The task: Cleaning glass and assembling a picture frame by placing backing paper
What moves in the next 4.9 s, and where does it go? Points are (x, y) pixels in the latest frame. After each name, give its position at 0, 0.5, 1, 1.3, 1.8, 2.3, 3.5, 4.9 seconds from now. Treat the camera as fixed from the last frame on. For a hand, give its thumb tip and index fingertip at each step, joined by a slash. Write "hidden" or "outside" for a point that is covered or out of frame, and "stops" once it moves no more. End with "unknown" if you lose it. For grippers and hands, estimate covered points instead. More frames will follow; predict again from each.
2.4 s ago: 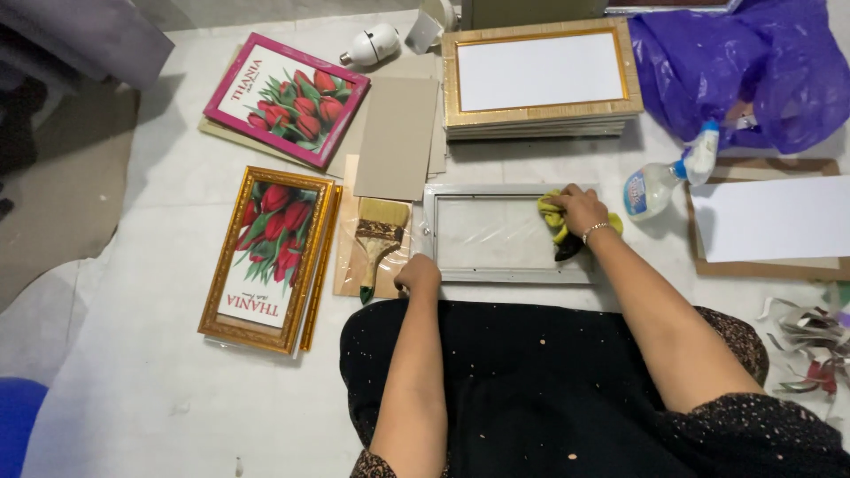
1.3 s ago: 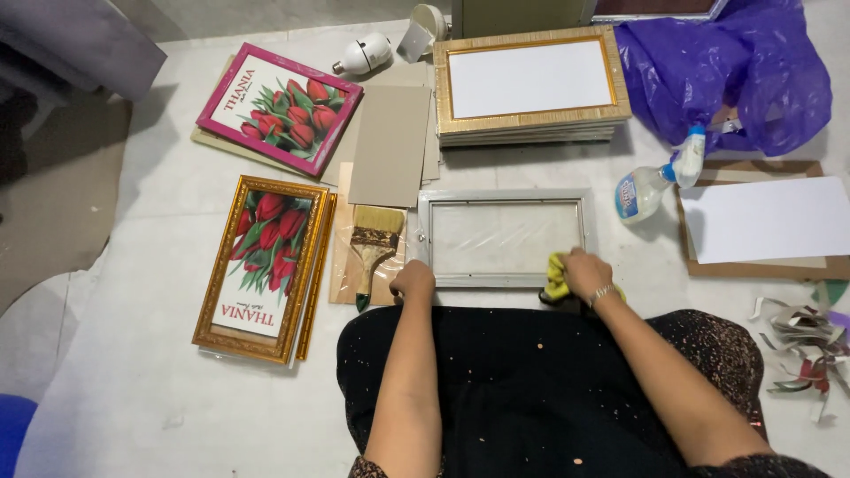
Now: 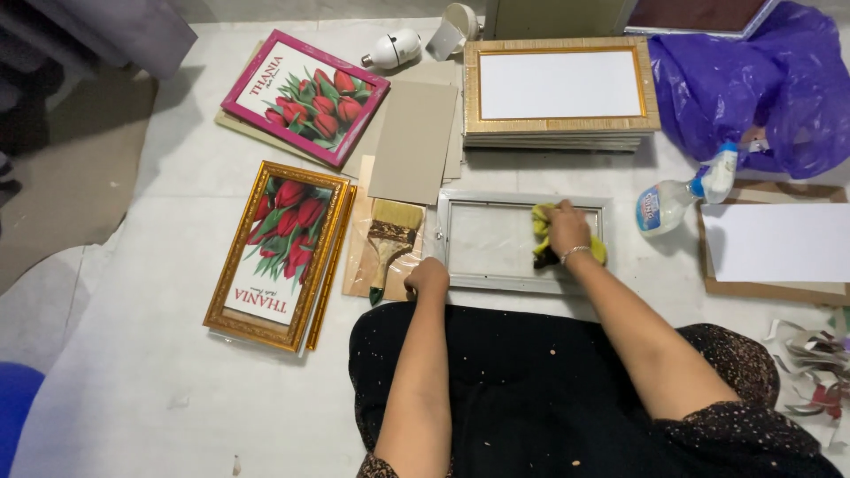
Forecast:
yellow and black cleaning cloth: (558, 235) (562, 233) (505, 238) (489, 260) (487, 227) (486, 241) (491, 231) (500, 249)
right hand: (553, 224)/(543, 212) (557, 227)/(552, 208) (485, 235)/(478, 227) (471, 258)/(462, 248) (468, 216)/(458, 210) (469, 231)/(455, 222) (473, 224)/(463, 206) (485, 240)/(473, 232)

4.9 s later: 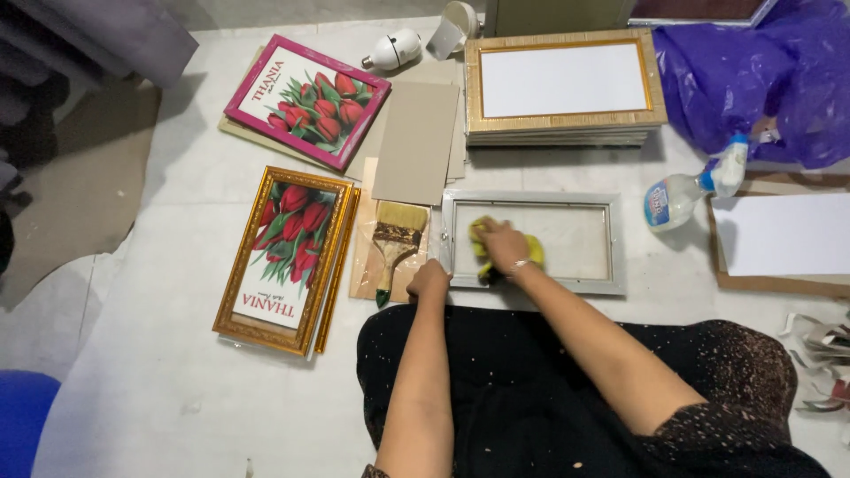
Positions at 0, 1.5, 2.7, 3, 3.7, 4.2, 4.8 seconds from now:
yellow and black cleaning cloth: (502, 250) (589, 263) (562, 257) (528, 261) (520, 259) (531, 254) (484, 213)
right hand: (486, 242)/(474, 234) (569, 250)/(564, 253) (535, 256)/(535, 255) (502, 264)/(503, 265) (494, 264)/(493, 264) (506, 257)/(504, 257) (463, 208)/(462, 211)

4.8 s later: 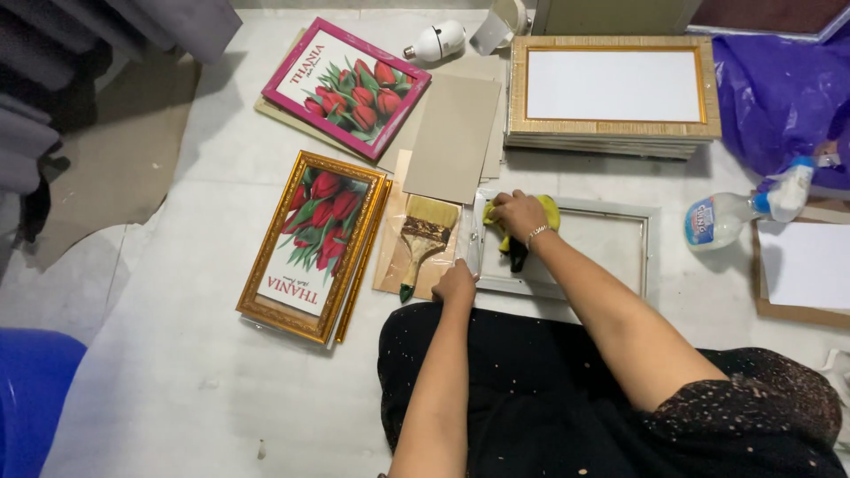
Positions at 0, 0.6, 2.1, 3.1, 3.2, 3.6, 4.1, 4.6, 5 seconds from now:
yellow and black cleaning cloth: (519, 223) (551, 236) (617, 296) (637, 260) (634, 247) (634, 302) (629, 254) (529, 256) (619, 259)
right hand: (497, 217)/(496, 219) (529, 230)/(524, 226) (612, 298)/(597, 290) (629, 251)/(634, 244) (630, 230)/(645, 223) (626, 293)/(625, 282) (643, 237)/(649, 232) (509, 241)/(506, 235) (617, 257)/(610, 243)

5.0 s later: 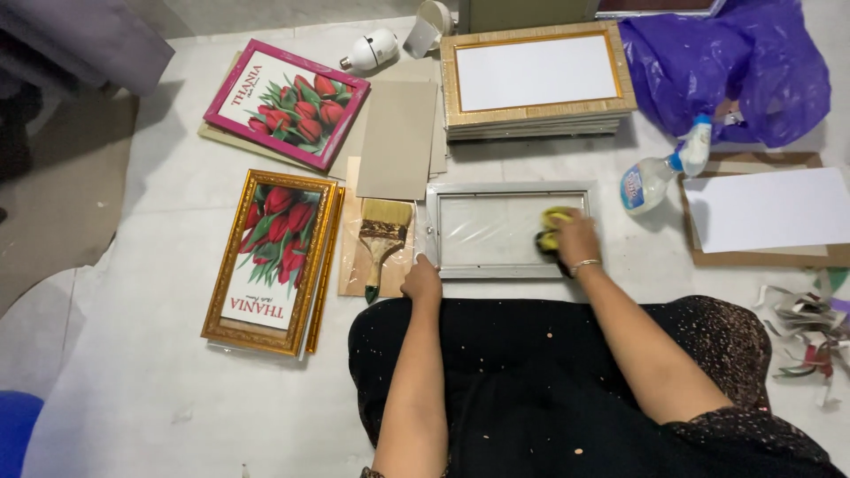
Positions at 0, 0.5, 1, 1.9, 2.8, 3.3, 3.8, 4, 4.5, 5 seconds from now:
yellow and black cleaning cloth: (559, 235) (470, 248) (471, 252) (434, 262) (499, 251) (524, 248) (480, 256) (438, 259) (558, 239) (458, 236)
left hand: (438, 266)/(425, 265) (426, 255)/(406, 248) (483, 243)/(466, 223) (440, 246)/(441, 249) (512, 235)/(513, 242) (546, 242)/(545, 244) (493, 240)/(493, 244) (441, 247)/(450, 242) (574, 233)/(574, 234) (458, 221)/(456, 212)
right hand: (557, 233)/(550, 222) (446, 247)/(448, 221) (590, 271)/(592, 262) (588, 258)/(585, 227) (585, 259)/(598, 230) stops

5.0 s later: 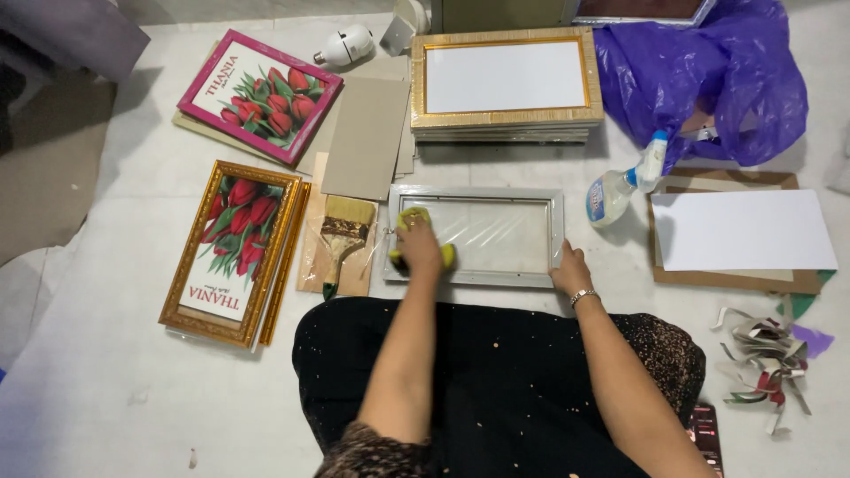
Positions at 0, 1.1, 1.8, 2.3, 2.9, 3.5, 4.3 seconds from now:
yellow and black cleaning cloth: (421, 243) (426, 234) (414, 226) (502, 233) (454, 239) (523, 256) (502, 264)
left hand: (421, 228)/(420, 219) (421, 216)/(411, 202) (415, 213)/(418, 199) (508, 213)/(503, 202) (455, 219)/(452, 209) (547, 247)/(545, 236) (514, 243)/(510, 239)

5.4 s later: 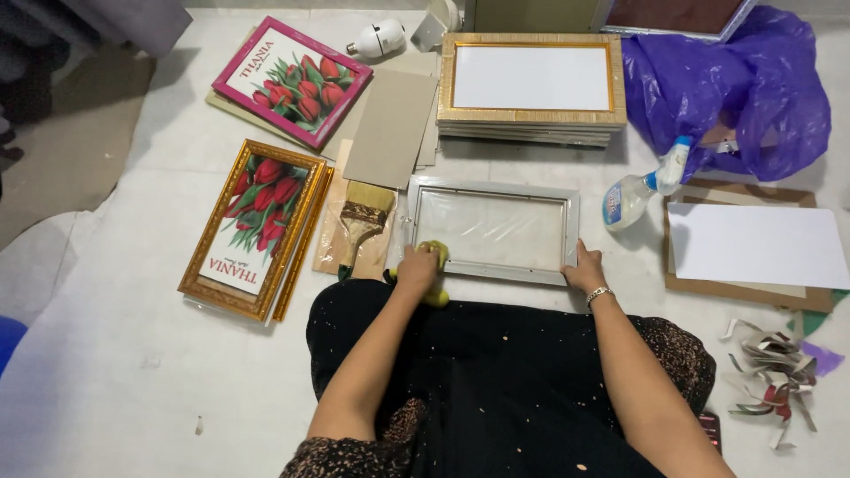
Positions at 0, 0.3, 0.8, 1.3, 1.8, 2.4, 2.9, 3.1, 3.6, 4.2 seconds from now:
yellow and black cleaning cloth: (424, 270) (443, 261) (525, 268) (424, 259) (504, 257) (519, 255) (446, 230) (439, 227) (512, 236) (479, 234)
left hand: (431, 263)/(437, 251) (457, 249)/(458, 247) (546, 256)/(541, 256) (443, 238)/(441, 244) (512, 244)/(513, 243) (519, 247)/(522, 232) (447, 216)/(445, 200) (438, 212)/(439, 197) (517, 214)/(511, 200) (475, 227)/(474, 210)

